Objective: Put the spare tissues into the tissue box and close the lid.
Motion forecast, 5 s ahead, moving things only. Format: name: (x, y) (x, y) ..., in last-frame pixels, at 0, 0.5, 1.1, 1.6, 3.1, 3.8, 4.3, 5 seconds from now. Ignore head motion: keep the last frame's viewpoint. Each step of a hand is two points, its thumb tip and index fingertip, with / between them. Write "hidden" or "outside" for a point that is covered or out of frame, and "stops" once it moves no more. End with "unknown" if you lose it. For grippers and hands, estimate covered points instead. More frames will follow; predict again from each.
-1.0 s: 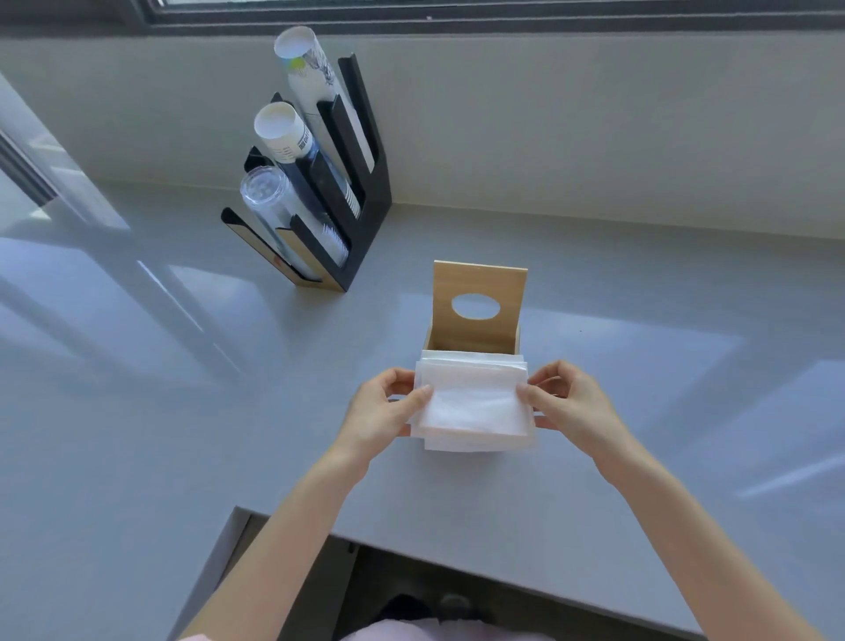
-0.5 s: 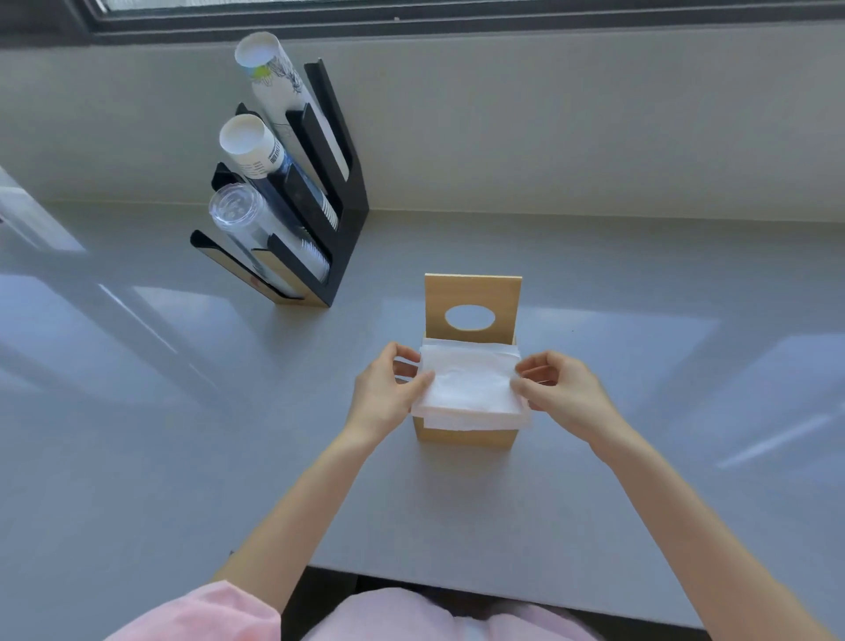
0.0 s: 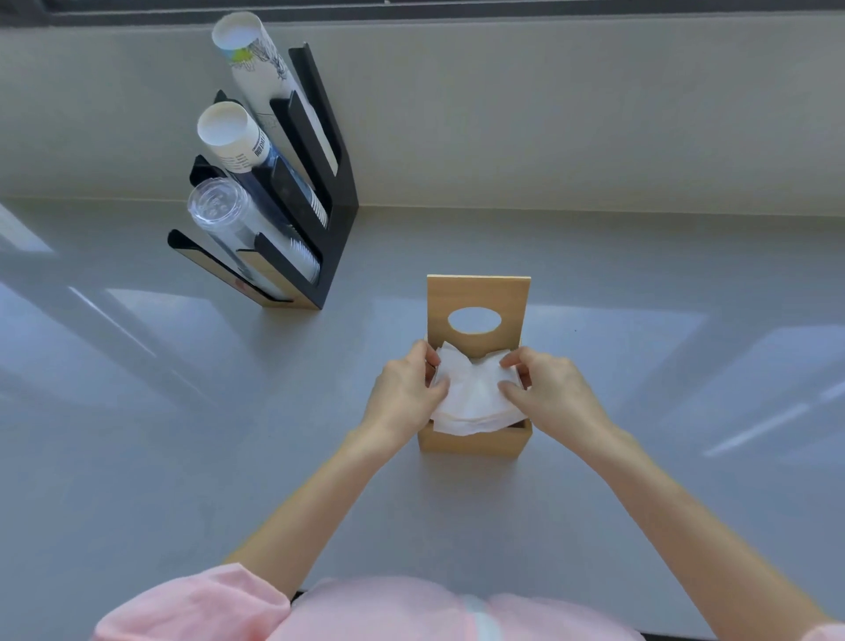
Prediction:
wooden tissue box lid with oval hole: (475, 319) (475, 319) (475, 319) (475, 319) (475, 319) (480, 321) (478, 355) (475, 380)
left hand: (443, 372)/(434, 364) (436, 379)/(434, 369) (424, 388)/(432, 374) (440, 375)/(447, 369) (424, 348)/(422, 341) (433, 296)/(443, 287) (426, 360)/(432, 347) (432, 417)/(432, 393)
right hand: (506, 376)/(502, 354) (506, 388)/(498, 375) (517, 384)/(497, 371) (498, 382)/(485, 373) (532, 346)/(516, 339) (528, 303)/(522, 292) (530, 373)/(518, 359) (520, 430)/(506, 396)

